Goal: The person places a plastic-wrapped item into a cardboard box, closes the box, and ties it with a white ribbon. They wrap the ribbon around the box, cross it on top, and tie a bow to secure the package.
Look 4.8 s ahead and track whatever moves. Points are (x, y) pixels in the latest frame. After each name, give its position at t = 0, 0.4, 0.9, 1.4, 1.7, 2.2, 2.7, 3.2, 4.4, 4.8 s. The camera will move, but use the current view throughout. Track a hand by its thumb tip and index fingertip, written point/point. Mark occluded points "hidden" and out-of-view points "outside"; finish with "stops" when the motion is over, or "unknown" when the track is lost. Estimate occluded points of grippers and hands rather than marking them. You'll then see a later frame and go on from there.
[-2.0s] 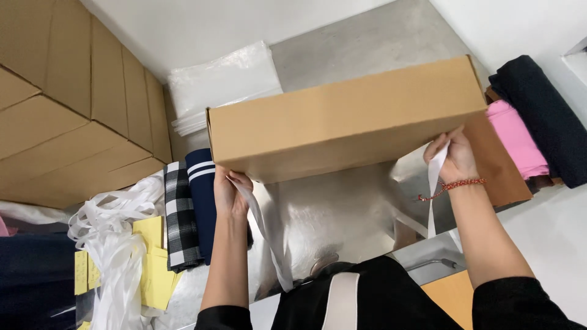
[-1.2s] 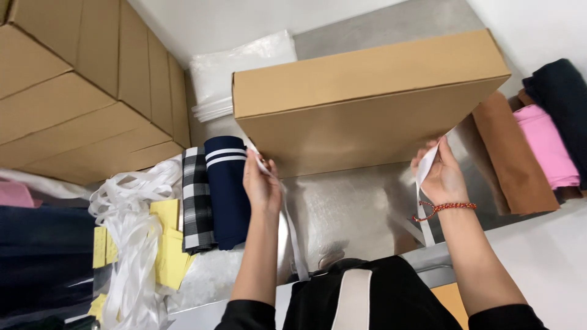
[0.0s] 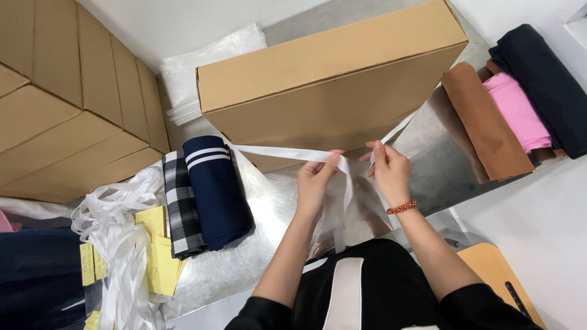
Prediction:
white ribbon: (330, 157) (352, 151) (344, 154) (345, 144) (353, 142) (359, 150) (320, 148) (329, 145) (340, 154) (338, 153)
left hand: (338, 155)/(339, 149) (368, 150)/(362, 170) (350, 147)/(362, 153) (359, 135)/(367, 142) (365, 134)/(359, 160) (361, 139)/(349, 167) (362, 154)/(365, 143) (356, 158)/(355, 148) (337, 143)/(336, 181) (331, 154)/(337, 163)
right hand: (379, 142)/(366, 145) (361, 177)/(358, 178) (411, 120)/(399, 116) (368, 135)/(365, 132) (355, 152)/(351, 155) (386, 147)/(384, 137) (319, 148)/(327, 152) (333, 141)/(338, 139) (350, 155)/(347, 151) (344, 150)/(351, 150)

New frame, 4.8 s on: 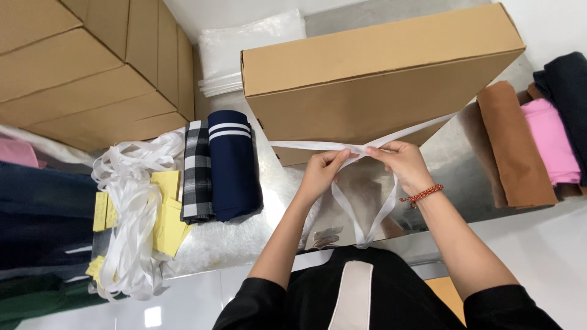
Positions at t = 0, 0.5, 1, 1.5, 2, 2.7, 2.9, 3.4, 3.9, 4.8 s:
brown cardboard box: (374, 85) (374, 85) (374, 85) (374, 85) (374, 85) (374, 85) (374, 85) (374, 85) (374, 81) (355, 61)
white ribbon: (359, 150) (358, 154) (358, 151) (346, 160) (342, 154) (367, 145) (366, 143) (361, 133) (361, 130) (355, 99)
left hand: (352, 149)/(356, 159) (352, 118)/(355, 127) unknown
right hand: (366, 148)/(372, 150) (364, 151)/(370, 158) (365, 150)/(372, 160) (365, 154)/(371, 163) (365, 151)/(370, 156) (370, 148)/(369, 159) (370, 151)/(369, 161) (353, 148)/(352, 154) (348, 156)/(349, 155) (351, 161)/(349, 161)

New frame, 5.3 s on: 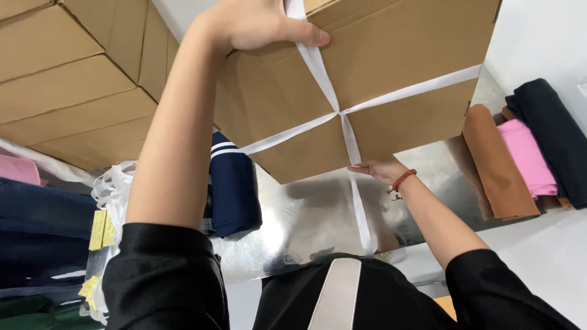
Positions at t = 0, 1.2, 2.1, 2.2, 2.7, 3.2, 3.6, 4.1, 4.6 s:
brown cardboard box: (353, 78) (348, 152) (347, 148) stops
white ribbon: (340, 113) (327, 122) (341, 139) (341, 138) (337, 138) (335, 141) (337, 139) stops
left hand: (326, 43)/(315, 29) (338, 190)/(351, 154) (350, 192)/(355, 185) (349, 193)/(355, 185) (351, 186)/(352, 181) (353, 182)/(352, 177) (355, 183)/(354, 180) stops
right hand: (359, 158)/(356, 156) (394, 55)/(357, 77) (365, 208)/(355, 215) (366, 203)/(357, 210) (326, 118)/(337, 114) (323, 116)/(328, 114) (319, 71)/(324, 67) (337, 87)/(333, 74) (340, 112)/(336, 95)

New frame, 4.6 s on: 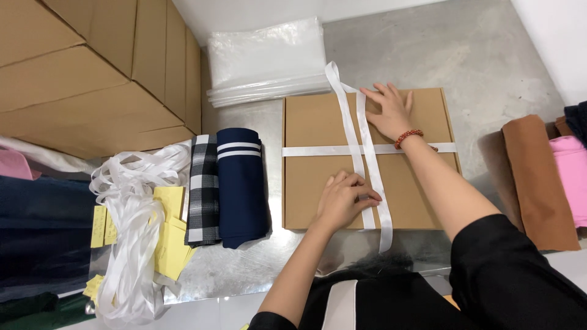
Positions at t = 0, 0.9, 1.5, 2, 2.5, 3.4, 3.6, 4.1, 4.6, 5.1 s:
white ribbon: (360, 149) (362, 152) (361, 154) (369, 160) (364, 159) (364, 159) (366, 159) (369, 166) (369, 170) (388, 175)
left hand: (378, 204)/(376, 198) (370, 180)/(349, 164) (354, 162)/(348, 150) (365, 169)/(365, 175) (370, 180)/(365, 183) (356, 162)/(354, 163) (359, 164)/(357, 165) (359, 167)/(358, 163) (347, 167)/(353, 158) (389, 175)/(385, 176)
right hand: (363, 113)/(360, 91) (375, 97)/(366, 95) (369, 111)/(361, 113) (374, 205)/(363, 203) (395, 154)/(388, 142) (365, 102)/(362, 101) (367, 100)/(365, 100) (371, 109)/(369, 109) (375, 168)/(368, 161) (386, 223)/(377, 207)

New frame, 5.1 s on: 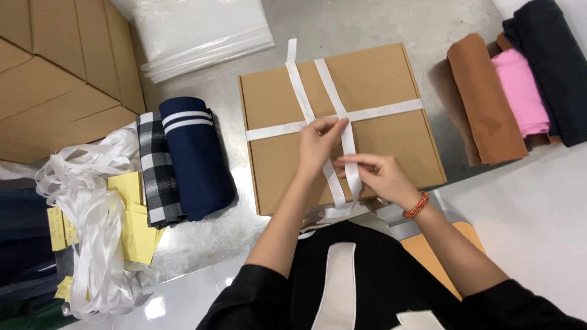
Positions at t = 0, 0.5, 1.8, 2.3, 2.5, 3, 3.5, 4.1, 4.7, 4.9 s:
white ribbon: (347, 119) (339, 121) (326, 120) (333, 117) (335, 116) (333, 118) (336, 119) (320, 124) (326, 127) (336, 140)
left hand: (348, 119)/(345, 122) (340, 92)/(338, 92) (321, 137)/(320, 129) (339, 138)/(334, 136) (345, 129)/(340, 131) (325, 145)/(332, 138) (319, 146)/(303, 132) (332, 151)/(324, 150) (310, 141)/(309, 137) (328, 139)/(321, 120)
right hand: (351, 167)/(340, 153) (350, 157)/(345, 157) (329, 85)/(331, 85) (343, 102)/(342, 85) (355, 141)/(339, 120) (353, 166)/(348, 175) (358, 198)/(356, 209) (317, 110)/(319, 96) (331, 137)/(324, 134) (347, 152)/(338, 146)

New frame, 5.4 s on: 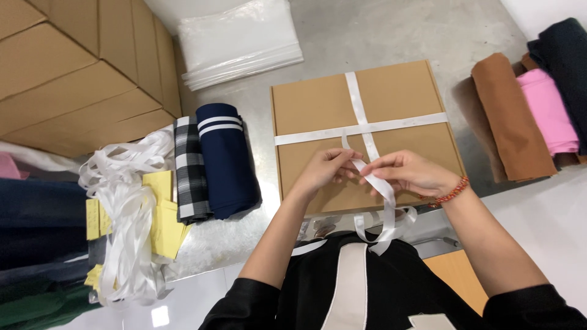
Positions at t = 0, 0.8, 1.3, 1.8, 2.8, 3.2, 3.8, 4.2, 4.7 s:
white ribbon: (365, 167) (369, 146) (355, 132) (359, 131) (362, 124) (359, 128) (363, 129) (363, 134) (366, 134)
left hand: (354, 151)/(361, 156) (346, 140)/(349, 133) (343, 126)/(330, 105) (349, 67)/(341, 44) (387, 155)/(361, 139) (365, 150)/(360, 152) (364, 145)/(355, 134) (339, 150)/(361, 136) (344, 148)/(362, 140)
right hand: (372, 173)/(360, 172) (378, 167)/(365, 159) (362, 153)/(350, 147) (358, 120)/(361, 102) (352, 39)/(343, 40) (342, 46)/(332, 49) (395, 35)/(384, 35) (494, 87)/(483, 85) (448, 109)/(454, 101)

